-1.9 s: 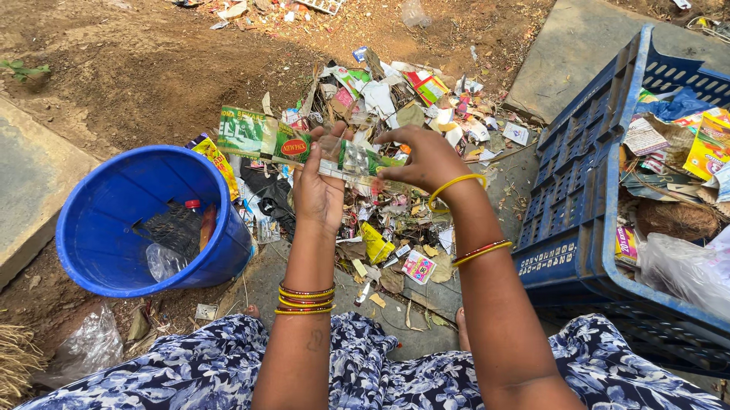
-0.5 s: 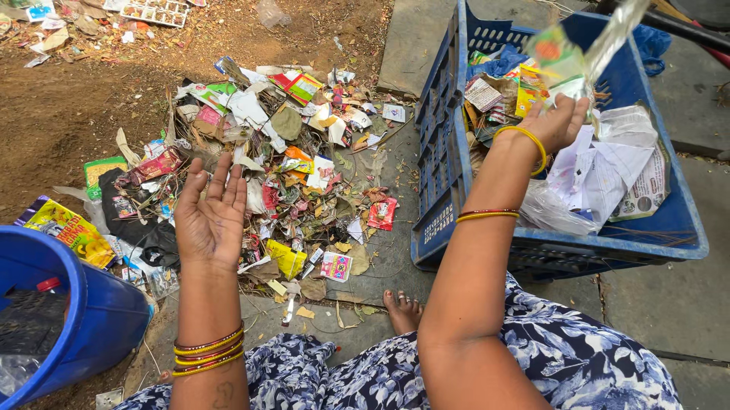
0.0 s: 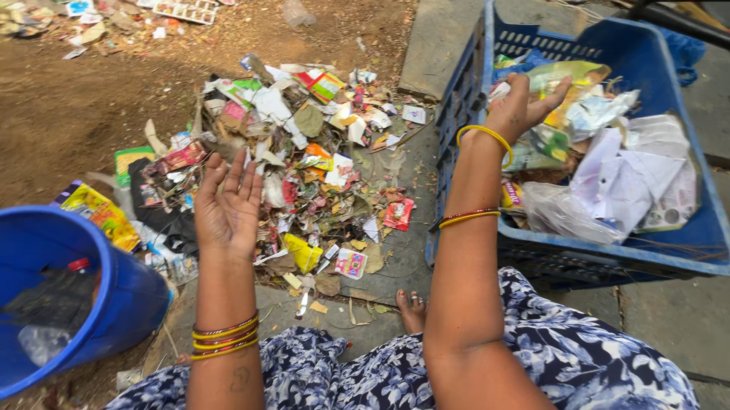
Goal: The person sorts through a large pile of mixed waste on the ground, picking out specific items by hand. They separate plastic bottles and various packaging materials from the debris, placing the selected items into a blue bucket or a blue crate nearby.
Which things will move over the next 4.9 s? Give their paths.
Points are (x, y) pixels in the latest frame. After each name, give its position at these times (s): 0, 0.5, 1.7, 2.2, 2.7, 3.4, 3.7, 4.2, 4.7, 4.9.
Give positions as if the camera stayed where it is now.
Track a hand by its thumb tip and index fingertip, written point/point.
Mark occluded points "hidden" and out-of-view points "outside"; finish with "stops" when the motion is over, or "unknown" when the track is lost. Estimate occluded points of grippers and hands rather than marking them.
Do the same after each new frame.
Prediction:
yellow printed packet: (301, 252) (301, 252) (333, 95) hidden hidden hidden (562, 147) stops
off-white paper piece: hidden hidden hidden hidden hidden (282, 178) (278, 172) (301, 160) (498, 45) (510, 62)
left hand: (220, 170)/(217, 156) (192, 202)/(192, 195) (276, 264)/(270, 264) (275, 258)/(267, 255) (288, 217)/(285, 214) (264, 185)/(268, 185) (249, 184)/(262, 180) (244, 190)/(256, 187) (245, 202)/(249, 196) (254, 222)/(255, 222)
right hand: (513, 84)/(566, 80) (357, 139)/(362, 128) (399, 93)/(397, 88) (538, 72)/(562, 73) (379, 115)/(389, 94) (355, 129)/(354, 118) (322, 158)/(323, 149) (332, 159)/(331, 156) (526, 70)/(527, 73) (533, 89)/(554, 98)

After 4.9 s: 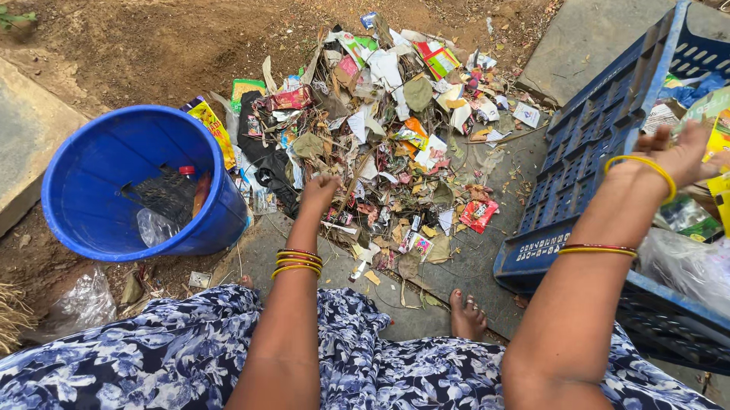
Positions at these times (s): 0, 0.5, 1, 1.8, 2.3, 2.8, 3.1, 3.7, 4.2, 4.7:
off-white paper piece: (696, 85) (716, 143) outside stops
thin brown sticks: (354, 180) (354, 180) (380, 140) (402, 78) (567, 86) hidden hidden hidden hidden (723, 213)
tangle of dry straw and red thread: hidden hidden hidden hidden hidden hidden hidden hidden (334, 192) (364, 121)
left hand: (337, 182)/(336, 182) (345, 242)/(334, 239) (380, 180)/(378, 174) (390, 167)/(381, 160) (355, 158)/(352, 156) (319, 199)/(316, 198) (322, 228)/(318, 232) (326, 203)/(321, 196) (332, 193)/(329, 190) (353, 135)/(355, 134)
right hand: (700, 126)/(722, 142) (581, 100)/(622, 96) (436, 133)/(434, 131) (395, 143)/(394, 143) (584, 81)/(578, 78) (498, 113)/(498, 103) (477, 113)/(475, 104) (464, 120)/(461, 112) (464, 132)/(459, 126) (416, 132)/(412, 127)

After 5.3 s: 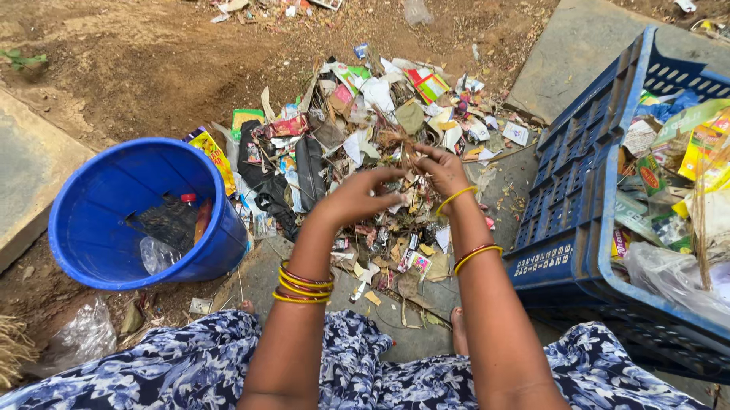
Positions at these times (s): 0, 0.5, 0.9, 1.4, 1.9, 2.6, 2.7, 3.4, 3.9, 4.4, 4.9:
tangle of dry straw and red thread: (399, 146) (359, 161) (361, 148) (232, 129) (306, 132) (409, 167) (436, 158) (404, 165) outside (643, 226) (643, 226)
tuft of brown straw: hidden hidden hidden hidden hidden hidden hidden hidden hidden (456, 242) (442, 251)
left hand: (400, 199)/(398, 171) (333, 174)/(297, 139) (327, 171)/(319, 163) (247, 162)/(245, 164) (302, 156)/(297, 154) (364, 165)/(362, 161) (353, 162)/(351, 158) (390, 183)/(387, 167) (374, 180)/(373, 161) (383, 182)/(382, 164) (384, 187)/(384, 174)
right hand: (416, 160)/(413, 147) (416, 176)/(400, 164) (427, 162)/(417, 149) (483, 162)/(480, 150) (423, 167)/(425, 150) (429, 152)/(425, 148) (440, 151)/(435, 146) (409, 155)/(405, 163) outside (524, 120)/(525, 105) (468, 256)/(483, 228)

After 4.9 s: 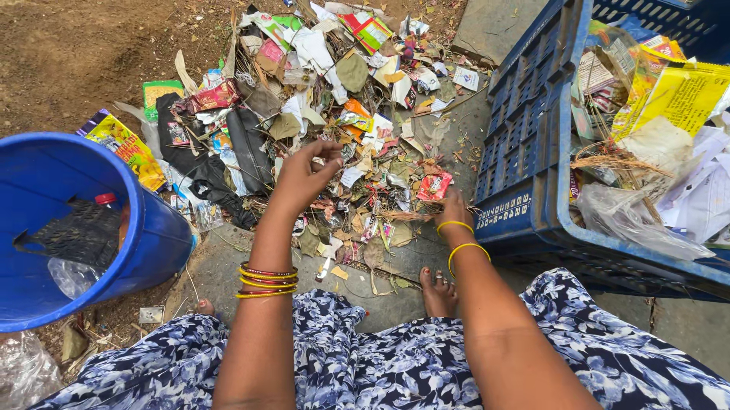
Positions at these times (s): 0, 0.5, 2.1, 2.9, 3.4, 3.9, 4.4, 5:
tuft of brown straw: (411, 215) (396, 185) (226, 164) (316, 115) (353, 122) (516, 37) hidden hidden
left hand: (340, 162)/(338, 147) (368, 198)/(367, 194) (249, 169)/(230, 160) (326, 146)/(309, 135) (351, 156)/(343, 139) (326, 146)/(314, 115) (272, 137)/(263, 120) (300, 191)/(293, 185)
right hand: (437, 216)/(449, 185) (434, 167)/(435, 166) (500, 73)/(502, 73) unknown

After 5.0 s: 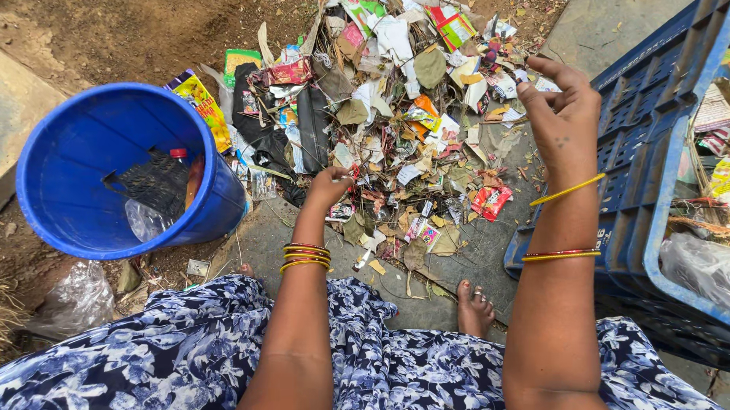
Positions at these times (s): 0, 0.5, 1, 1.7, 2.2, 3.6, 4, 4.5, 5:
flat black plastic piece: (313, 129) (313, 129) (313, 129) (313, 129) (313, 129) (380, 126) (381, 118) outside outside
left hand: (350, 180)/(344, 172) (378, 177)/(374, 166) (391, 141)/(388, 127) (328, 99)/(322, 77) (320, 170)/(313, 164) (351, 114)/(366, 121) (329, 92)/(344, 81) (347, 104)/(357, 94) (326, 129)/(329, 119)
right hand: (521, 90)/(531, 63) (492, 101)/(495, 82) (483, 100)/(484, 80) (612, 53)/(615, 43) unknown

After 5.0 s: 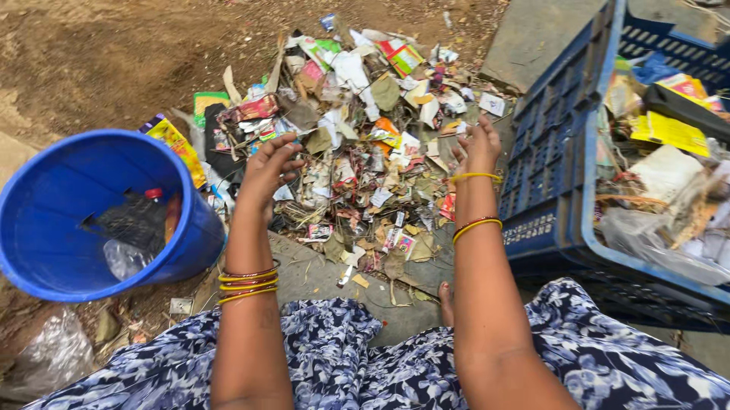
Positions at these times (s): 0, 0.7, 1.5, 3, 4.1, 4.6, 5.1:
small red wrapper: (448, 206) (464, 203) (345, 157) (395, 124) (395, 124) hidden hidden
handful of dry leaves and paper scraps: (371, 222) (371, 222) (356, 179) (351, 141) (344, 136) stops
small clear bottle with green cap: hidden hidden hidden hidden (358, 209) (423, 186) (362, 143)
left hand: (290, 148)/(293, 139) (312, 219)/(291, 220) (349, 193)/(347, 195) (318, 137)/(319, 130) (365, 206)/(330, 200) (407, 167)/(419, 172) (344, 131)/(351, 120)
right hand: (473, 129)/(481, 121) (453, 215)/(478, 215) (355, 208)/(366, 197) (379, 128)/(375, 128) (384, 203)/(379, 189) (476, 182)/(471, 152) (424, 198)/(408, 158)

